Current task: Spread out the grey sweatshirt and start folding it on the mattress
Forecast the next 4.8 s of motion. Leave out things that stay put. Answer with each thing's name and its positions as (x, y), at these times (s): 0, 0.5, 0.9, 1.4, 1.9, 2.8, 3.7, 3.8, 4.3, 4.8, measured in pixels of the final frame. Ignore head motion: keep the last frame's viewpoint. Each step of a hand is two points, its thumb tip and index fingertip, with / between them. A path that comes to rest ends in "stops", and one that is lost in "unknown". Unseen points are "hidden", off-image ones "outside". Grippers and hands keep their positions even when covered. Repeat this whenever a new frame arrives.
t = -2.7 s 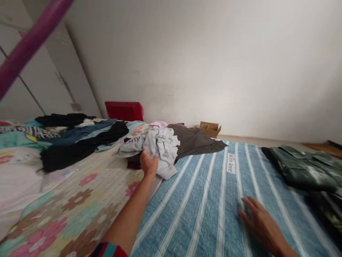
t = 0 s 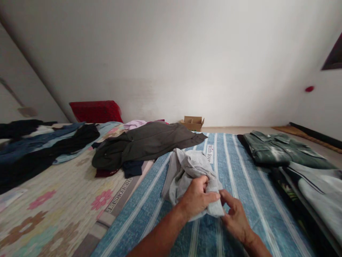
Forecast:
grey sweatshirt: (192, 178) (202, 187) (202, 188) (205, 188) (209, 191) (204, 196) (200, 205) (200, 206) (199, 210) (207, 203)
left hand: (219, 197)/(214, 190) (204, 177)/(207, 170) (180, 166)/(188, 153) (189, 164)/(192, 163) (180, 174)/(171, 176) (190, 171)/(187, 168) (184, 177)/(181, 178) (185, 179)/(183, 179) (202, 181)/(198, 178) (173, 148)/(173, 148)

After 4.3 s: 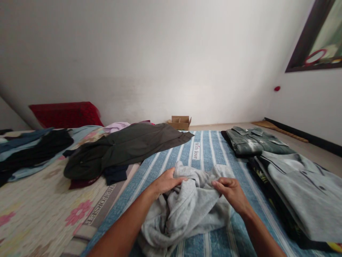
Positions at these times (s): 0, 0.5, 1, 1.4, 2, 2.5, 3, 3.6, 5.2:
grey sweatshirt: (185, 207) (193, 199) (187, 199) (187, 190) (194, 171) (194, 172) (187, 170) (191, 174) (189, 176)
left hand: (187, 179)/(185, 177) (157, 149)/(158, 149) (146, 158)/(144, 157) (152, 146)/(154, 142) (162, 142)/(162, 137) (153, 167)/(150, 165) (133, 167)/(130, 171) (154, 179)/(158, 170) (166, 140)/(164, 139)
right hand: (212, 182)/(221, 195) (247, 170)/(248, 176) (229, 179)/(233, 175) (235, 159)/(236, 159) (233, 149)/(236, 145) (197, 198)/(184, 183) (225, 201)/(223, 200) (229, 187)/(227, 182) (221, 147)/(225, 147)

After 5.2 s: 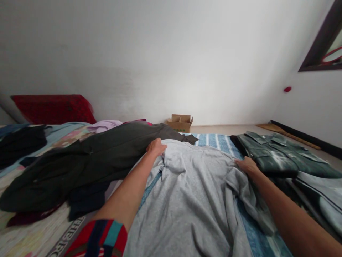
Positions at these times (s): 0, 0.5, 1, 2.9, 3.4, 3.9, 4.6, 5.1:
grey sweatshirt: (193, 196) (193, 195) (196, 189) (186, 185) (191, 194) (190, 195) (196, 206) (196, 205)
left hand: (165, 146)/(162, 144) (163, 145)/(163, 144) (168, 142)/(166, 137) (156, 191)/(150, 182) unknown
right hand: (234, 158)/(238, 158) (236, 158)/(239, 158) (236, 145)/(239, 142) outside/(227, 247) (229, 256)/(230, 254) outside outside (282, 250)/(282, 236)

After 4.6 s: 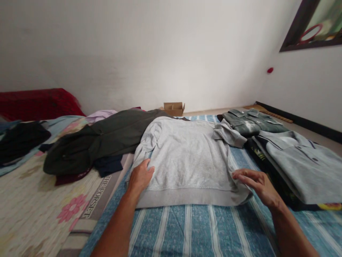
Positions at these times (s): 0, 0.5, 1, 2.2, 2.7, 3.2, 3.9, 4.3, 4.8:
left hand: (153, 167)/(150, 160) (152, 174)/(148, 175) (153, 183)/(153, 174) (154, 177)/(154, 172) (154, 174)/(154, 170) (154, 172)/(154, 170) stops
right hand: (238, 176)/(235, 179) (240, 174)/(243, 170) (240, 176)/(240, 169) (195, 209)/(191, 211) (193, 204)/(190, 201) (196, 205)/(189, 201) (194, 203)/(188, 203) (190, 209)/(186, 209) (194, 203)/(187, 198)

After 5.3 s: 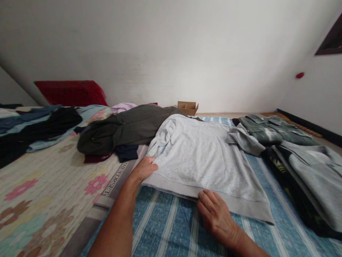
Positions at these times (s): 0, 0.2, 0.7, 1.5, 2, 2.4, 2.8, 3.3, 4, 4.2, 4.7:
left hand: (158, 168)/(157, 170) (154, 169)/(152, 172) (150, 172)/(148, 173) (168, 164)/(167, 161) (198, 178)/(199, 169) (200, 178)/(201, 169) (203, 182)/(201, 169) (206, 186)/(202, 169) (207, 186)/(205, 170) (214, 175)/(208, 162) unknown
right hand: (203, 208)/(195, 206) (202, 211)/(195, 211) (197, 217)/(194, 218) (190, 214)/(194, 218) (195, 210)/(198, 212) (220, 202)/(214, 195) (244, 200)/(236, 191) (249, 207)/(239, 196) (253, 212)/(239, 197) (254, 210)/(240, 198) (221, 178)/(224, 162)

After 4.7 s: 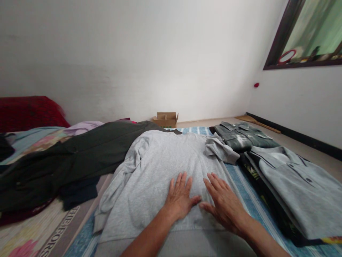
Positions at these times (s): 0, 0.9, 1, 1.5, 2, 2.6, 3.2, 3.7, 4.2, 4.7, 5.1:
grey sweatshirt: (173, 183) (173, 181) (174, 180) (171, 178) (175, 175) (177, 176) (173, 182) stops
right hand: (203, 204)/(205, 182) (208, 197)/(213, 180) (207, 197)/(213, 180) (207, 194)/(213, 178) (210, 191)/(215, 174) (211, 189)/(216, 174) unknown

